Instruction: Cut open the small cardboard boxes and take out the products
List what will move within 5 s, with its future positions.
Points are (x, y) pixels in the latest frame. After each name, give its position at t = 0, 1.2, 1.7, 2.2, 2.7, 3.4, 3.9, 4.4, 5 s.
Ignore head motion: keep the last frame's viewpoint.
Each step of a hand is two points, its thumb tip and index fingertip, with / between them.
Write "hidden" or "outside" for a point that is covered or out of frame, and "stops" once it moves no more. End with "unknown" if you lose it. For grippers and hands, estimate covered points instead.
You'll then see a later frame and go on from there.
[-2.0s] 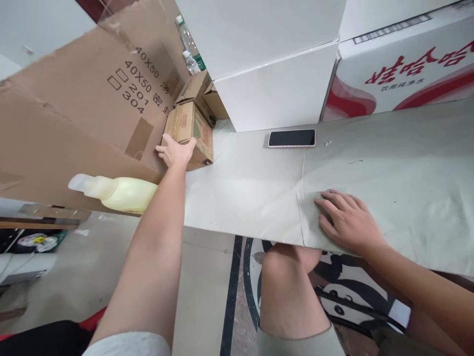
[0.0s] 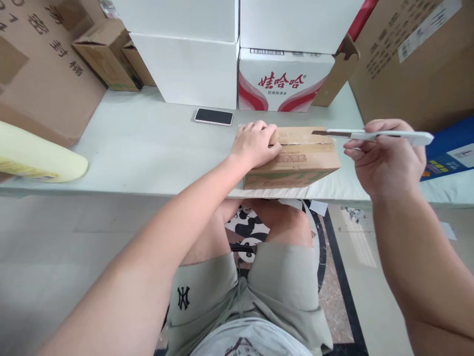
small cardboard box with green print: (293, 157) (292, 157) (294, 158) (294, 158) (295, 156) (286, 152) (268, 161) (257, 167) (261, 157)
white utility knife: (378, 136) (358, 161) (361, 152) (367, 147) (374, 164) (331, 170) stops
left hand: (275, 144)/(274, 136) (272, 143)/(274, 131) (271, 143)/(273, 131) (273, 143)/(274, 131) (273, 143)/(275, 131) (247, 128)/(238, 136) (206, 148)/(217, 164) (229, 157)/(230, 165) (239, 160)/(243, 154)
right hand: (369, 141)/(372, 135) (344, 163)/(343, 162) (346, 152)/(346, 149) (354, 148)/(358, 145) (358, 166)/(362, 165) (319, 173)/(318, 170) (328, 156)/(287, 172) unknown

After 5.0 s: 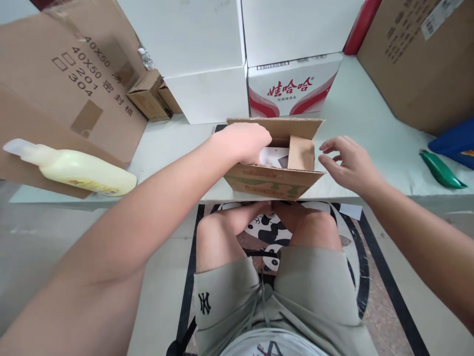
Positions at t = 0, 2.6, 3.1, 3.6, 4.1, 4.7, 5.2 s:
small cardboard box with green print: (274, 158) (263, 151) (263, 151) (263, 151) (294, 138) hidden hidden
white product box with chocolate pictures: (273, 157) hidden (340, 96) (322, 79) (322, 79) (322, 79) hidden
left hand: (254, 163)/(257, 157) (215, 164)/(217, 158) unknown

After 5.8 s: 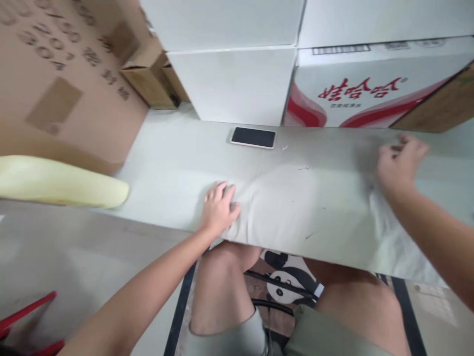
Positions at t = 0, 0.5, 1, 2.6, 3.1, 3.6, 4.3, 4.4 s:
white utility knife: outside outside outside outside outside outside (472, 230) (446, 222)
small cardboard box with clear tape: (150, 75) (150, 75) (150, 75) (150, 75) (164, 122) (251, 200) (347, 191) (344, 186)
left hand: (234, 203)/(232, 187) (237, 204)/(236, 188) (238, 206)/(237, 189) (140, 64)/(140, 75) (155, 114)/(150, 108) (314, 193)/(323, 191) (446, 151)/(455, 158) (379, 157)/(388, 155)
right hand: (374, 147)/(390, 137) (248, 221)/(248, 208) (249, 222)/(250, 207) unknown

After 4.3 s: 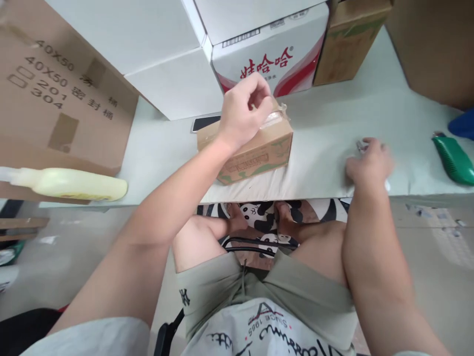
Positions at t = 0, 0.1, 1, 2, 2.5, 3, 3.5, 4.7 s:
white utility knife: (368, 156) (351, 155) (359, 139) (394, 148) (326, 170) (264, 141) (261, 140) (289, 133)
small cardboard box with clear tape: (250, 145) (246, 144) (277, 155) (281, 161) (275, 165) (249, 174) (248, 170) (268, 170)
left hand: (263, 102)/(266, 105) (234, 115)/(239, 113) (270, 162)/(261, 133) (286, 148)/(278, 136) (276, 129)/(279, 143) (273, 131)/(278, 147) (275, 129)/(277, 140) (275, 130)/(273, 147)
right hand: (348, 160)/(358, 145) (345, 158)/(352, 145) (369, 125)/(377, 129) (381, 133)/(365, 121) (297, 169)/(290, 160) (259, 123)/(281, 135) (256, 130)/(269, 141) (270, 129)/(282, 144)

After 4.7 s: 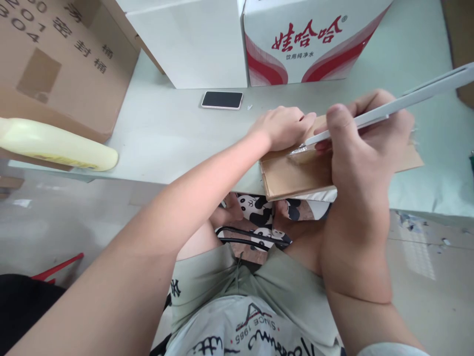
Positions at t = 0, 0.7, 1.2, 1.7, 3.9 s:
white utility knife: (381, 112) (375, 103) (381, 111) (382, 112) (468, 139)
small cardboard box with clear tape: (326, 160) (322, 162) (324, 160) (323, 163) (339, 150)
left hand: (317, 116)/(303, 137) (318, 115)/(305, 138) (315, 113)/(303, 136) (315, 125)/(303, 136) (267, 159)/(262, 133)
right hand: (328, 109)/(339, 131) (318, 108)/(331, 128) (342, 111)/(346, 128) (322, 114)/(335, 138) outside/(444, 121)

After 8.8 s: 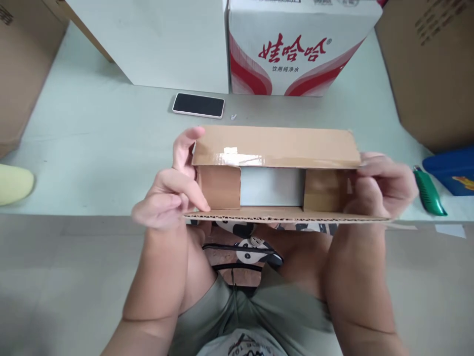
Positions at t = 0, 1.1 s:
small cardboard box with clear tape: (276, 178) (265, 203)
left hand: (174, 220)/(182, 199) (226, 212)/(234, 201)
right hand: (362, 176)/(358, 174) (343, 226)/(295, 218)

